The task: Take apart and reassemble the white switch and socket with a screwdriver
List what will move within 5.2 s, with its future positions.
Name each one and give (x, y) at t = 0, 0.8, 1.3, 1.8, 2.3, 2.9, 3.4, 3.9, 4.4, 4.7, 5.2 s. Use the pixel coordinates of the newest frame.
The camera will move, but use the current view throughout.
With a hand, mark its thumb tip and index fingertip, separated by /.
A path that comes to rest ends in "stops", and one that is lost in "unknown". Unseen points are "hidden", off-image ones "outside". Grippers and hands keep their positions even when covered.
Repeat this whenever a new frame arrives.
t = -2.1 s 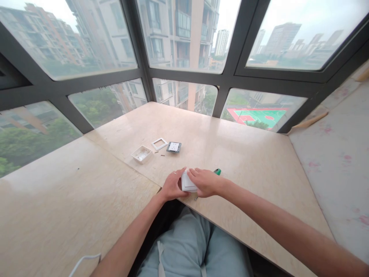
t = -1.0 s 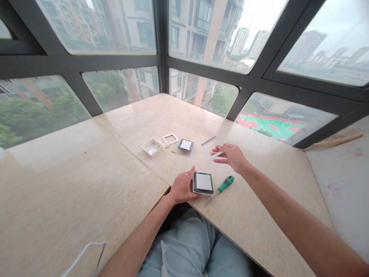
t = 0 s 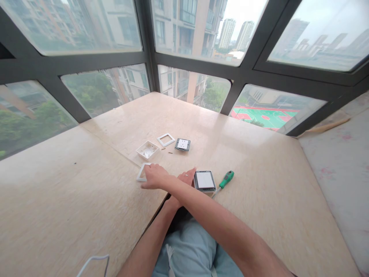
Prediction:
green-handled screwdriver: (223, 184) (223, 184) (223, 184) (223, 188) (254, 188) (242, 192) (241, 187) (244, 195) (241, 195) (243, 195) (239, 196)
white rocker button cap: (208, 180) (212, 184) (210, 183) (210, 184) (213, 185) (212, 185) (213, 185) (213, 184) (213, 183) (212, 180) (189, 169)
left hand: (198, 187)/(196, 169) (204, 197)/(199, 171) (204, 198)/(199, 172) (206, 192)/(198, 169) (214, 198)/(206, 170) (212, 199)/(208, 171) (214, 199)/(209, 171) (215, 193)/(212, 176) (216, 195)/(211, 177) (218, 191)/(211, 174) (181, 161)/(175, 160)
right hand: (141, 187)/(144, 174) (215, 193)/(210, 182) (209, 193)/(205, 178) (234, 190)/(225, 187) (260, 194)/(253, 191) (251, 195)/(243, 192) (245, 189)/(244, 193) (247, 197)/(240, 196) (244, 198)/(238, 197) (246, 198)/(241, 197) (242, 200)/(237, 198)

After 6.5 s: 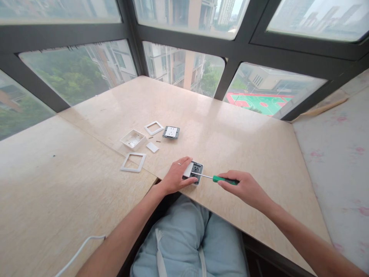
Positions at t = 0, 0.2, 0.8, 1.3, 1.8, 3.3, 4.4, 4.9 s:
white switch body with dark mechanism: (193, 172) (193, 173) (192, 174) (191, 174) (191, 174) (216, 180) (219, 187) (219, 187)
green-handled screwdriver: (217, 179) (216, 180) (215, 180) (218, 180) (220, 181) (278, 193) (263, 194) (261, 179)
white rocker button cap: (188, 170) (188, 169) (188, 170) (182, 158) hidden (152, 155) stops
left hand: (196, 179)/(193, 159) (196, 178)/(193, 160) (196, 179)/(194, 159) (185, 158)/(188, 157) (153, 153)/(154, 148) (220, 193)/(212, 165) (219, 202)/(215, 172) (220, 202)/(216, 172)
right hand: (219, 182)/(215, 181) (218, 181)/(215, 181) (217, 183)/(213, 181) (220, 181)/(216, 180) (223, 183)/(219, 184) (295, 191)/(304, 186) (267, 196)/(279, 187) (258, 176)/(259, 165)

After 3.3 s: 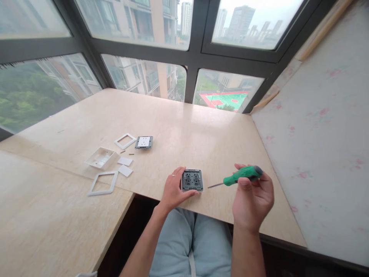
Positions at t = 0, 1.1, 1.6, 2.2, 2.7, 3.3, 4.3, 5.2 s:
white switch body with dark mechanism: (192, 181) (195, 187) stops
green-handled screwdriver: (232, 180) (224, 184) (218, 171) (218, 173) (217, 180) (216, 177) (213, 180) (216, 178)
left hand: (197, 192)/(187, 167) (198, 201)/(191, 173) stops
right hand: (240, 175)/(249, 169) (227, 185)/(235, 174) (215, 169)/(216, 159) (216, 173)/(210, 160) (222, 168)/(222, 166) (221, 177)/(211, 166) (213, 166)/(215, 165) (210, 165)/(223, 164)

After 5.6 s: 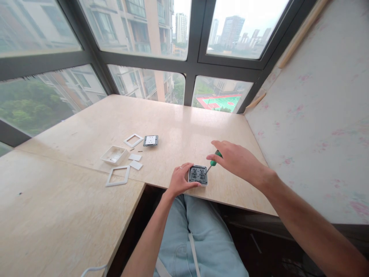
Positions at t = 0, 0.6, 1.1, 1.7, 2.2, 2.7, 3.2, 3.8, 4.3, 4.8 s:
green-handled screwdriver: (213, 162) (225, 159) (209, 171) (227, 174) (202, 159) (169, 156) (170, 149) (195, 156) stops
small metal screw: hidden hidden hidden hidden (195, 162) (152, 158) (142, 159) stops
right hand: (210, 157)/(212, 149) (220, 138)/(221, 138) (207, 173)/(204, 175) (206, 173)/(203, 174) (200, 162)/(195, 162) (148, 156)/(151, 154) (149, 143)/(152, 143) (193, 136)/(195, 141) (195, 139)/(197, 143) (198, 136)/(198, 141)

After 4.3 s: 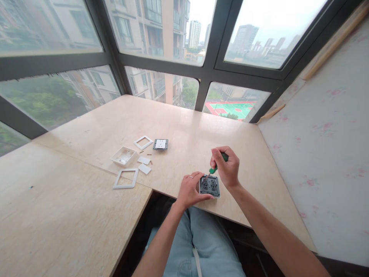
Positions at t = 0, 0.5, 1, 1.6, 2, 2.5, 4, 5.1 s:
right hand: (214, 150)/(214, 154) (217, 147)/(216, 151) (211, 162)/(204, 165) (211, 172)/(198, 162) (217, 168)/(209, 168) (217, 170)/(204, 167) (217, 171)/(204, 165) (214, 171)/(201, 161)

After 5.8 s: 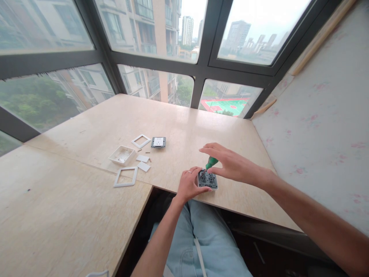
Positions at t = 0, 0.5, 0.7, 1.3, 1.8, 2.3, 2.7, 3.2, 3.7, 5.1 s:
green-handled screwdriver: (210, 163) (211, 164) (211, 163) (227, 181) (204, 172) hidden hidden hidden (214, 161) (213, 163)
left hand: (212, 190)/(205, 169) (213, 190)/(204, 169) (212, 190)/(205, 169) (212, 190)/(203, 168) (212, 192)/(202, 171) (210, 189)/(198, 163) (211, 191)/(197, 161) (210, 193)/(200, 165) (211, 192)/(205, 170) (212, 192)/(206, 170)
right hand: (211, 166)/(199, 152) (207, 159)/(205, 151) (208, 157)/(206, 150) (202, 164)/(200, 165) (204, 174)/(200, 175) (202, 174)/(197, 172) (202, 175)/(198, 175) (205, 177)/(200, 177) (200, 153)/(202, 154) (213, 148)/(214, 150)

